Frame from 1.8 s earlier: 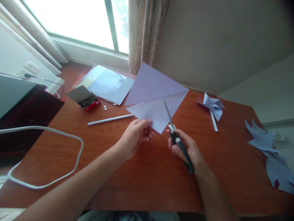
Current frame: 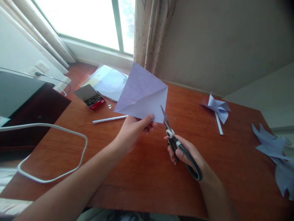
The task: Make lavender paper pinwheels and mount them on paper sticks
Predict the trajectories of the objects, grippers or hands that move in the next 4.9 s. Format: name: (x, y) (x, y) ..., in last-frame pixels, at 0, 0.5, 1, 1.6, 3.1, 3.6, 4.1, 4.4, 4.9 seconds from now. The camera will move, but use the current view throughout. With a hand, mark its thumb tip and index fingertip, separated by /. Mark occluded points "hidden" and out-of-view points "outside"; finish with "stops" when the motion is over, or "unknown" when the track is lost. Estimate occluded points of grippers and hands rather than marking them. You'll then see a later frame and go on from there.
right hand: (174, 149)/(165, 141) (175, 153)/(164, 146) stops

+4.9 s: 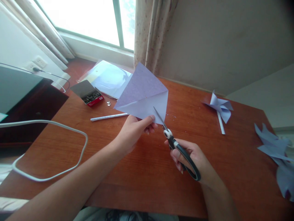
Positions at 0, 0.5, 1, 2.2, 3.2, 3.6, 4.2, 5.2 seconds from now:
creased lavender paper square: (142, 98) (143, 99) (143, 98) (151, 103) (154, 107) stops
left hand: (158, 116)/(156, 124) (157, 117)/(156, 125) (157, 117)/(156, 124) (162, 125)/(159, 133) (161, 122)/(159, 132) stops

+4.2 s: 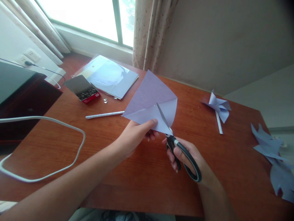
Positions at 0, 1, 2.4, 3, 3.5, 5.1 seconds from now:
creased lavender paper square: (153, 104) (152, 105) (152, 104) (152, 103) (137, 93) (178, 141)
left hand: (158, 120)/(157, 130) (158, 121)/(156, 130) (158, 120)/(156, 130) (158, 119)/(156, 130) (146, 110)/(143, 117) (167, 134)/(169, 129)
right hand: (172, 147)/(165, 145) (170, 147)/(164, 145) (169, 149)/(164, 147) (170, 153)/(164, 146) (177, 155)/(167, 143) unknown

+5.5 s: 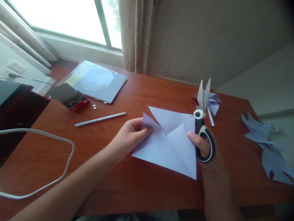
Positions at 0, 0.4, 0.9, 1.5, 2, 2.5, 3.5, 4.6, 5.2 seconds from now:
creased lavender paper square: (167, 138) (172, 123) (169, 124) (169, 120) (137, 97) (125, 90) (130, 94) (132, 97) (129, 98)
black and white scissors: hidden (215, 117) (212, 121) (213, 120) (182, 123) (166, 134) (161, 139) (162, 139) (163, 136)
left hand: (157, 129)/(159, 128) (144, 112)/(155, 117) (169, 142)/(166, 149) (169, 141)/(165, 147) (144, 116)/(144, 124) (135, 110)/(137, 119) (139, 113)/(140, 123) (143, 115)/(142, 127) (143, 115)/(144, 125)

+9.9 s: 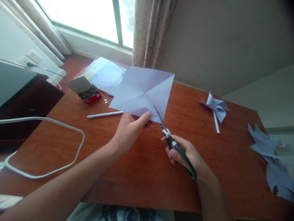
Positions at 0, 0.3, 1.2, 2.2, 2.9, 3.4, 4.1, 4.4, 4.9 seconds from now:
creased lavender paper square: (144, 93) (144, 94) (144, 94) (145, 94) (144, 96) (146, 98) (151, 102) stops
left hand: (153, 113)/(152, 124) (153, 113)/(152, 124) (152, 114)/(152, 123) (152, 114)/(153, 122) (153, 114)/(152, 122) (154, 115)/(154, 122) (158, 121)/(157, 130) stops

